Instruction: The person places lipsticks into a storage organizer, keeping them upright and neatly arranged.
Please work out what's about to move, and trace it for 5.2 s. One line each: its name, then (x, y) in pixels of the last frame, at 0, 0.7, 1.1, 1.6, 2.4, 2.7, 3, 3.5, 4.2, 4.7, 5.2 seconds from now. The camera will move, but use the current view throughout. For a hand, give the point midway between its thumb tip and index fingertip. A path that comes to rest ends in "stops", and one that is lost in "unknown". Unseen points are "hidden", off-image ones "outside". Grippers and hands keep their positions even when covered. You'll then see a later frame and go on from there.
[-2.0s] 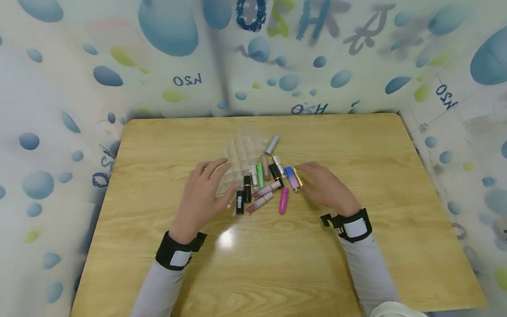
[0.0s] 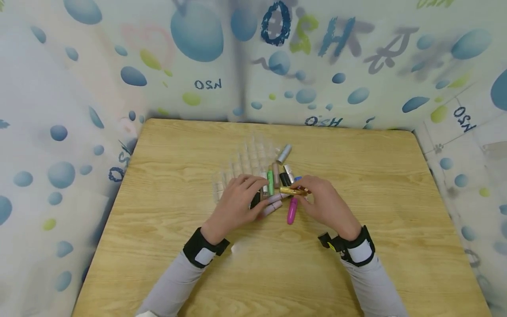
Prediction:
gold lipstick tube: (293, 191) (278, 197) (276, 196) (272, 195) (264, 179) (260, 167) (260, 155) (258, 142) (254, 135) (255, 140) (255, 144)
left hand: (265, 192) (265, 196) (265, 199) (264, 200) (245, 184) (242, 185) stops
right hand: (287, 194) (273, 199) (269, 200) (267, 196) (261, 177) (258, 165) (258, 151) (258, 137) (251, 131) (252, 136) (251, 140)

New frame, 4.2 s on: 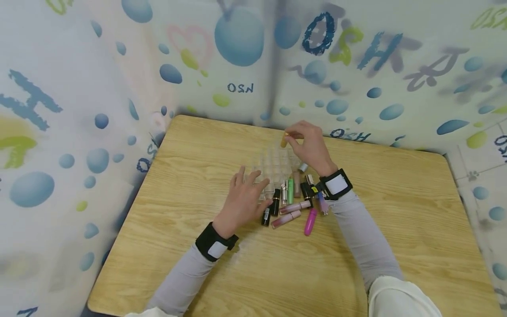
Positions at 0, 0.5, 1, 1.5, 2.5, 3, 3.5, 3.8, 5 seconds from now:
gold lipstick tube: (285, 140) (284, 145) stops
blue and pink gradient lipstick: (323, 203) (323, 203) hidden hidden (324, 193) (327, 192) (335, 192) (330, 195) (309, 198)
left hand: (266, 191) (266, 191) (266, 192) (266, 193) (267, 188) (273, 188) (280, 196) (285, 200) (288, 203)
right hand: (281, 136) (279, 141) (278, 145) (279, 146) (316, 193) (321, 201) (328, 198) (321, 202) (308, 207)

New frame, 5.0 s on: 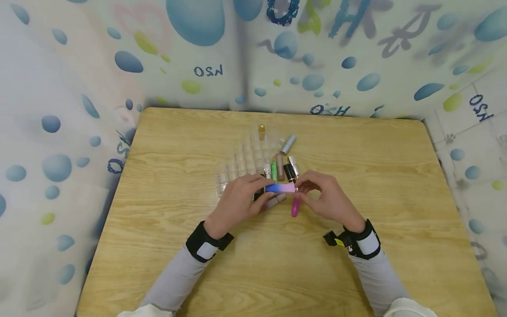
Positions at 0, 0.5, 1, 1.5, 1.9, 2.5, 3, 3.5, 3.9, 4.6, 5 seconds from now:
blue and pink gradient lipstick: (280, 188) (279, 188) (276, 187) (273, 182) (273, 165) (274, 144) (272, 132) (270, 132) (270, 136) (272, 140) (271, 140)
left hand: (270, 191) (269, 192) (268, 193) (266, 186) (245, 175) (243, 182) stops
right hand: (290, 192) (288, 189) (277, 187) (271, 181) (272, 161) (273, 138) (270, 130) (267, 129) (266, 132) (267, 136) (267, 136)

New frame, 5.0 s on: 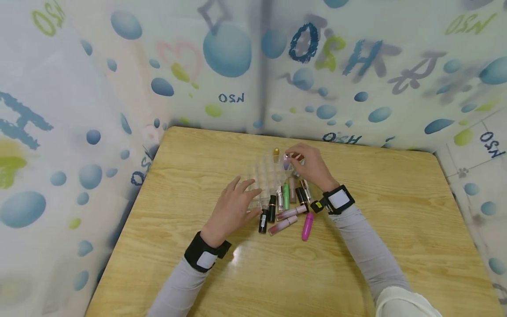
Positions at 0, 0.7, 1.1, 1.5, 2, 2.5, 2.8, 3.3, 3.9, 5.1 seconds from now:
magenta lipstick tube: (307, 226) (307, 226) (307, 226) (307, 226) (308, 223) (311, 226) (309, 230) (300, 228) (295, 217) (276, 191)
left hand: (256, 200) (256, 199) (265, 201) (277, 210) (287, 222) (290, 226) (291, 225) (289, 228) (285, 223) (267, 201)
right hand: (282, 157) (294, 167) (304, 192) (305, 216) (300, 221) (307, 229) (303, 232) (296, 229) (297, 213) (273, 188)

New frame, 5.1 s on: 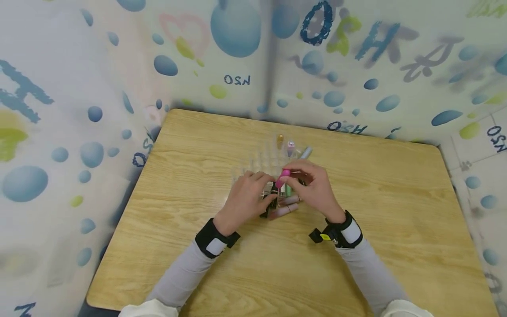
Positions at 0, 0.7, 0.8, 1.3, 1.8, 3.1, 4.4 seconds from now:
magenta lipstick tube: (283, 178) (280, 155) (280, 153) (278, 140) (274, 133) (271, 142) (273, 141)
pale pink ombre lip gloss tube: (284, 211) (284, 211) (284, 211) (284, 211) (284, 211) (284, 211) (299, 244)
pale pink ombre lip gloss tube: (288, 201) (288, 201) (288, 201) (288, 201) (293, 200) (298, 206) (298, 206)
left hand: (271, 188) (262, 187) (261, 187) (262, 190) (262, 191) (262, 192) (285, 213)
right hand: (279, 176) (277, 152) (277, 149) (275, 136) (269, 131) (271, 137) (297, 243)

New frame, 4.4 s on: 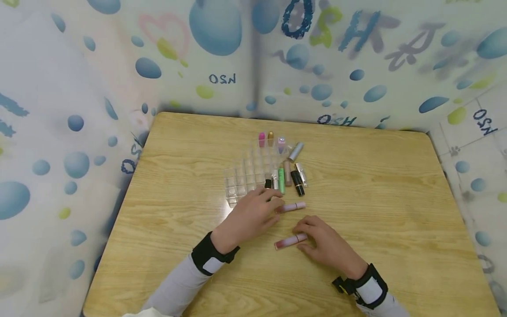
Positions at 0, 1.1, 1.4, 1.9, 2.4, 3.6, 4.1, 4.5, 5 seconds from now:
pale pink ombre lip gloss tube: (291, 241) (291, 230) (291, 227) (290, 216) (284, 207) (271, 186) (268, 171) (271, 160) (274, 144)
left hand: (277, 211) (278, 229) (277, 228) (278, 217) (277, 212) (255, 187) (249, 186) (248, 191) (248, 191)
right hand: (291, 240) (290, 231) (290, 227) (291, 217) (289, 206) (279, 186) (276, 171) (276, 159) (277, 142)

